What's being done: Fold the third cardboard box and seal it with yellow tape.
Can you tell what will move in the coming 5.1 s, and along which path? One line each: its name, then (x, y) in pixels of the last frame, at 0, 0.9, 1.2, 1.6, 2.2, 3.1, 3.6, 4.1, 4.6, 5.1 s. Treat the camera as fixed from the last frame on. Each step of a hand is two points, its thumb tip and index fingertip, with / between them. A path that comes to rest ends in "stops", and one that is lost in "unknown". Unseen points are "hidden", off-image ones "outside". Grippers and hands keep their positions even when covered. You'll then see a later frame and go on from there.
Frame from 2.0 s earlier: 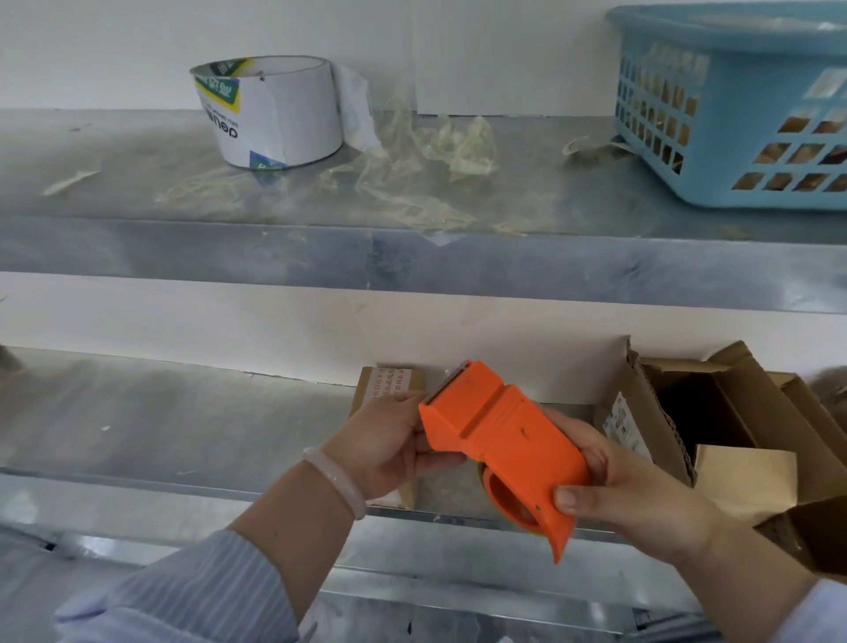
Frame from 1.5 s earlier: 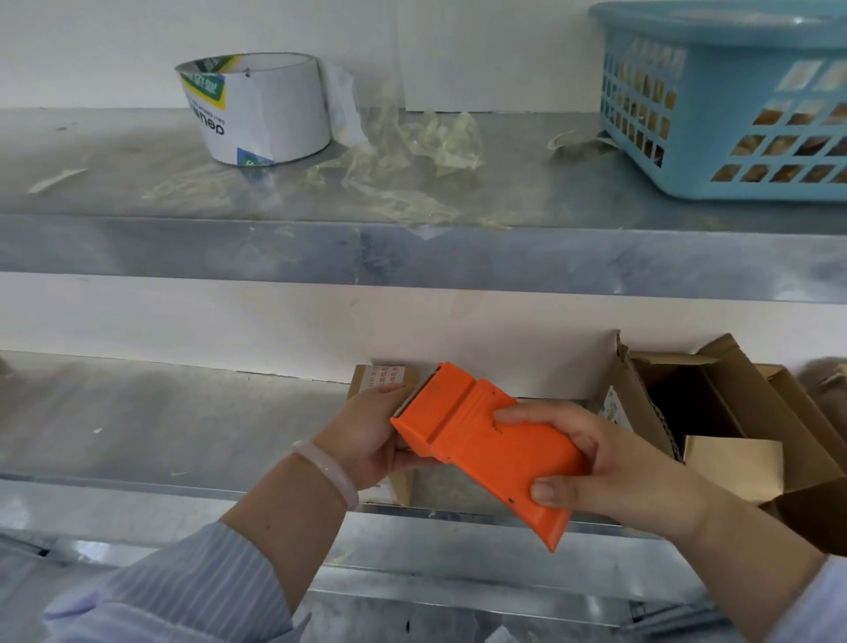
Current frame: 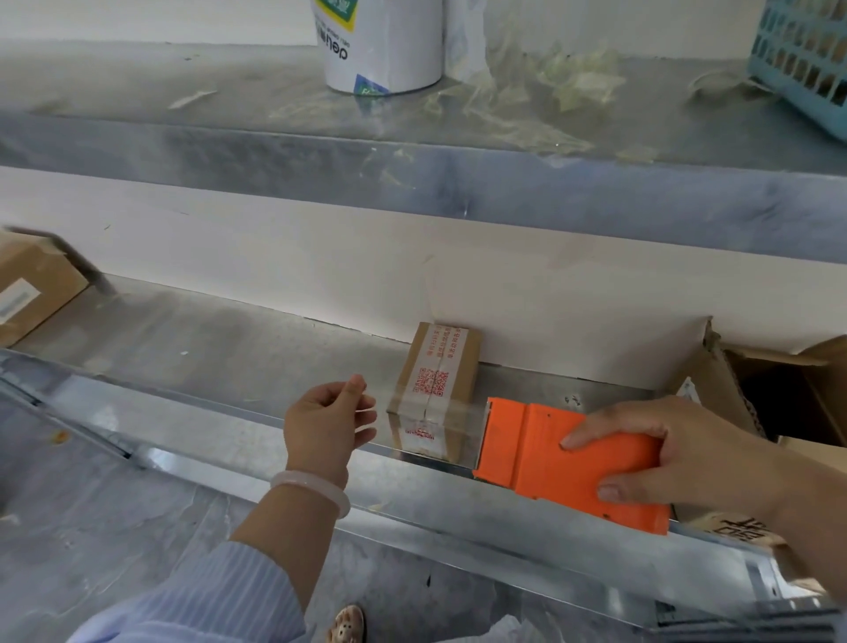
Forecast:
orange tape dispenser with yellow tape: (569, 461) (539, 455) (534, 448) (590, 460) (608, 463) (508, 443) (507, 426) (587, 400) (564, 420) (561, 420)
left hand: (357, 377)/(363, 387) (365, 373)/(365, 372) (469, 387)/(469, 357) (463, 385)/(463, 367) (464, 386)/(463, 366) (465, 387)/(462, 366) (466, 388)/(463, 368) (461, 389)/(462, 367) (458, 381)/(462, 343) (458, 390)/(467, 348)
right hand: (618, 507)/(568, 445) (550, 487)/(528, 435) (548, 481)/(528, 433) (608, 497)/(586, 447) (613, 491)/(589, 441) (488, 459)/(484, 421) (489, 430)/(487, 418) (575, 438)/(563, 388) (550, 484)/(546, 442) (474, 411)/(476, 404)

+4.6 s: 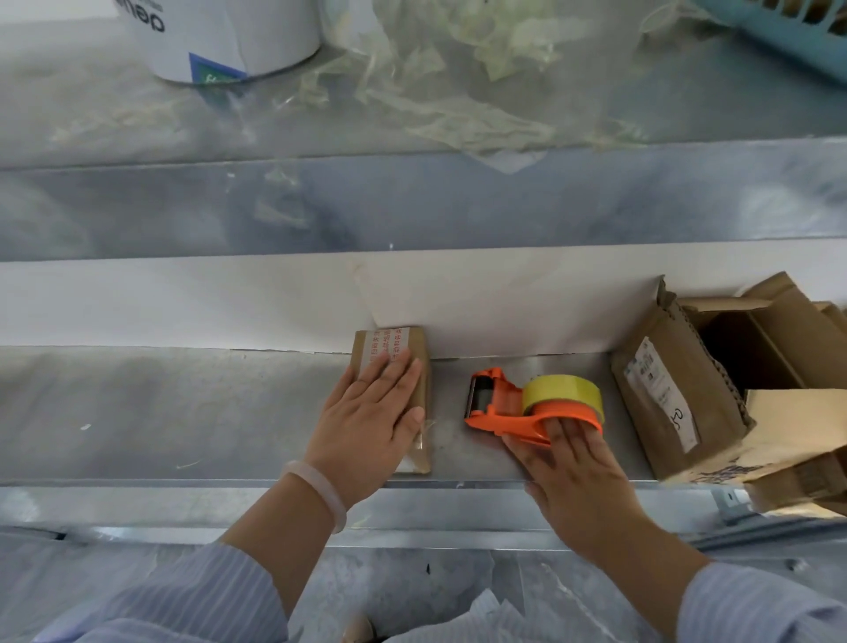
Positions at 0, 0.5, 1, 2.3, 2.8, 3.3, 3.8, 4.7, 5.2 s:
small cardboard box with red QR-code tape: (390, 398) (390, 398) (390, 398) (393, 398) (387, 398) (384, 400) (360, 431) (400, 404) (402, 405)
left hand: (421, 404)/(416, 353) (423, 412)/(422, 356) (416, 399)/(420, 354) (370, 418)/(350, 367) (372, 440)/(380, 427) (354, 450)/(377, 429) (335, 451)/(357, 370) (381, 456)/(379, 386) (409, 430)/(406, 386)
right hand: (533, 476)/(521, 430) (444, 425)/(443, 412) (427, 421)/(431, 431) (417, 419)/(427, 382) (396, 442)/(395, 423) (413, 438)/(429, 387) (410, 407)/(416, 378) (545, 414)/(563, 338) (566, 433)/(566, 375)

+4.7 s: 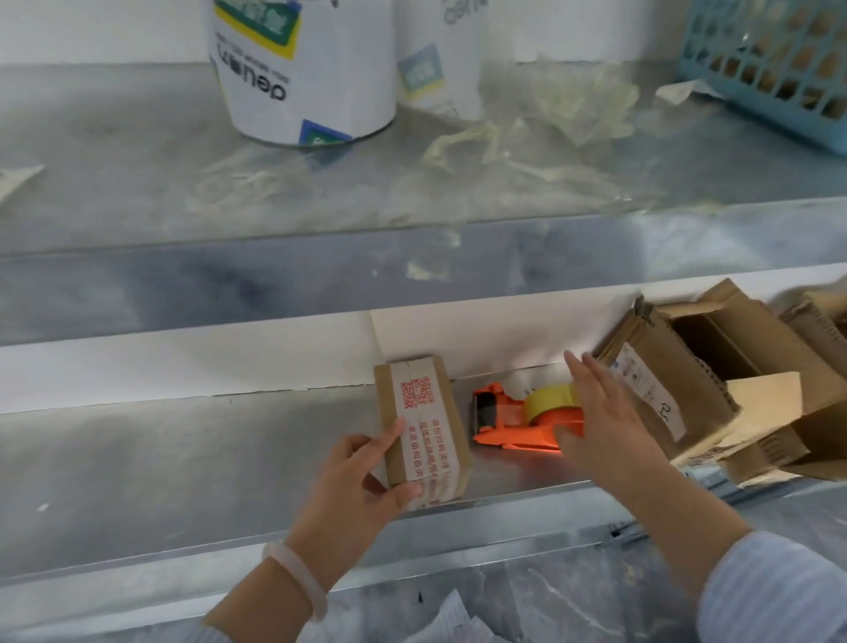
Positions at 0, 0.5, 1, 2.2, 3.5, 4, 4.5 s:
orange tape dispenser with yellow tape: (529, 416) (540, 427) (561, 434) (605, 407) (602, 481) (608, 477) (576, 474)
left hand: (410, 487)/(399, 416) (455, 456)/(440, 413) (566, 415)/(573, 435) (520, 386)/(520, 383) (395, 424)/(403, 428) (346, 462)/(353, 466) (362, 470)/(368, 471)
right hand: (556, 423)/(563, 350) (575, 438)/(566, 384) (579, 483)/(567, 432) (676, 409)/(589, 366) (653, 516)/(609, 461) (649, 506)/(593, 453) (606, 500)/(565, 453)

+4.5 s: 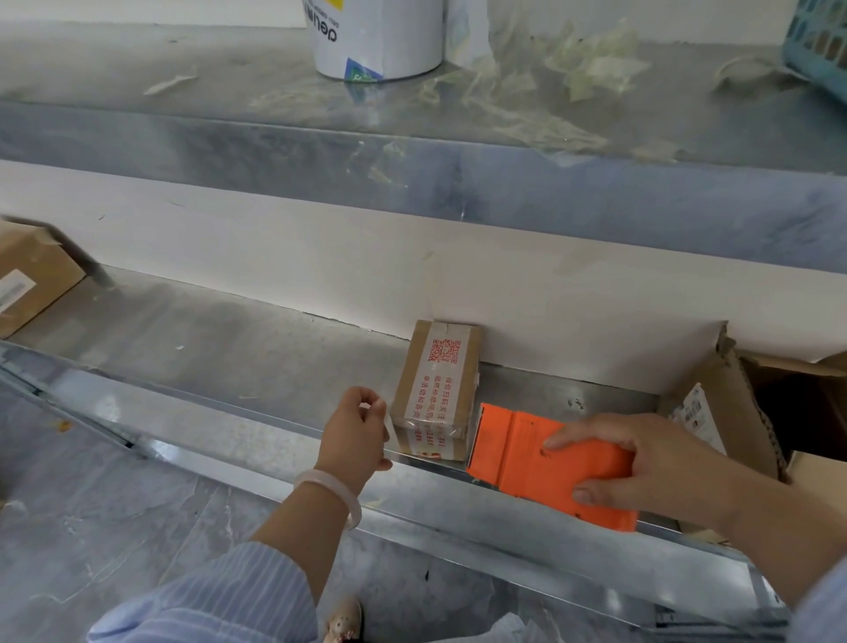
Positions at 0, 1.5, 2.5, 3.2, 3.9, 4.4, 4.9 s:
orange tape dispenser with yellow tape: (551, 464) (617, 478) (518, 410) (584, 433) (571, 422) stops
left hand: (378, 400)/(382, 403) (462, 383)/(472, 342) (464, 384)/(473, 344) (461, 383)/(469, 344) (457, 380)/(469, 344) (433, 374)/(442, 340) (423, 405)/(426, 348)
right hand: (573, 502)/(547, 441) (631, 508)/(601, 448) (493, 431)/(492, 382) (582, 496)/(561, 440) (473, 386)/(468, 377) (491, 387)/(494, 368) (448, 413)/(464, 370)

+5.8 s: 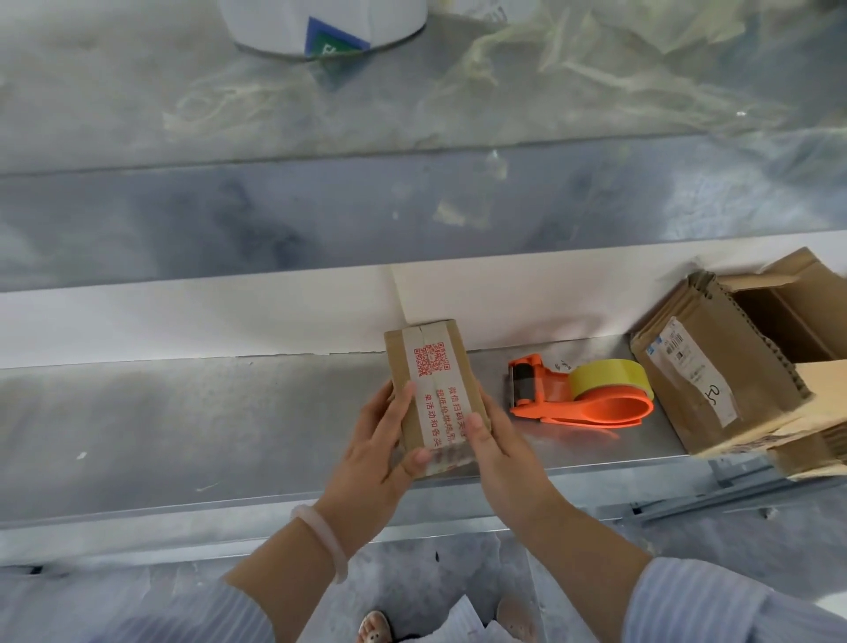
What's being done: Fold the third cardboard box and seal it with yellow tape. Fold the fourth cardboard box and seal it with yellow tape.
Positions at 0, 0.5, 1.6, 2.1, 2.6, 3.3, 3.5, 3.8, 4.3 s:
small cardboard box with red QR-code tape: (437, 395) (426, 435) (423, 428) (30, 576) outside outside outside outside outside
left hand: (437, 447)/(420, 378) (393, 411)/(385, 354) (406, 480)/(357, 402) (53, 638)/outside outside outside outside outside outside
right hand: (467, 412)/(458, 381) (469, 399)/(463, 375) (456, 389)/(467, 347) (166, 503)/(144, 430) outside outside outside outside outside

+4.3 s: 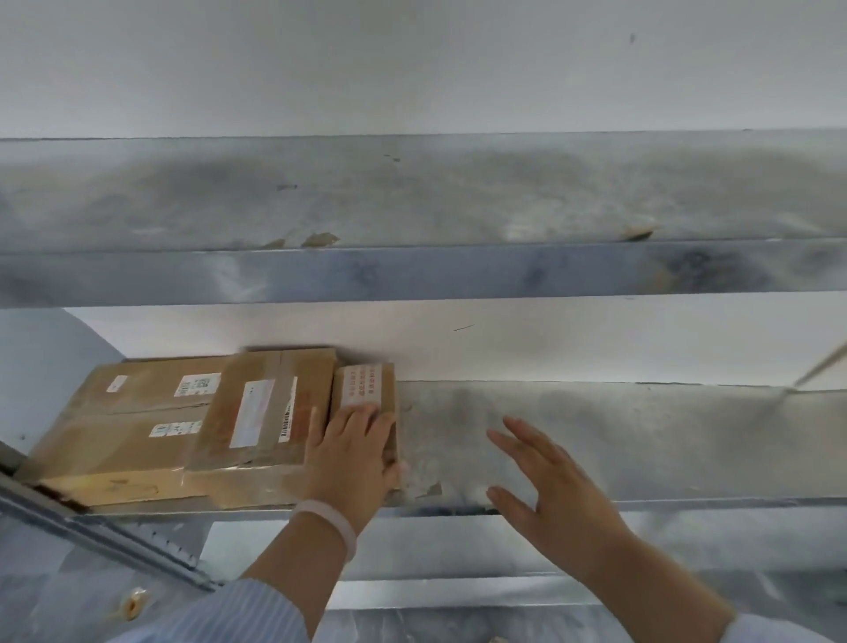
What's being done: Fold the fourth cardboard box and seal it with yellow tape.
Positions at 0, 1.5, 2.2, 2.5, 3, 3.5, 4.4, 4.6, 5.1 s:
small cardboard box with red QR-code tape: (364, 418) hidden hidden hidden hidden outside stops
left hand: (400, 466)/(388, 428) outside outside outside outside outside outside outside outside
right hand: (486, 484)/(486, 422) outside outside outside outside outside outside outside outside

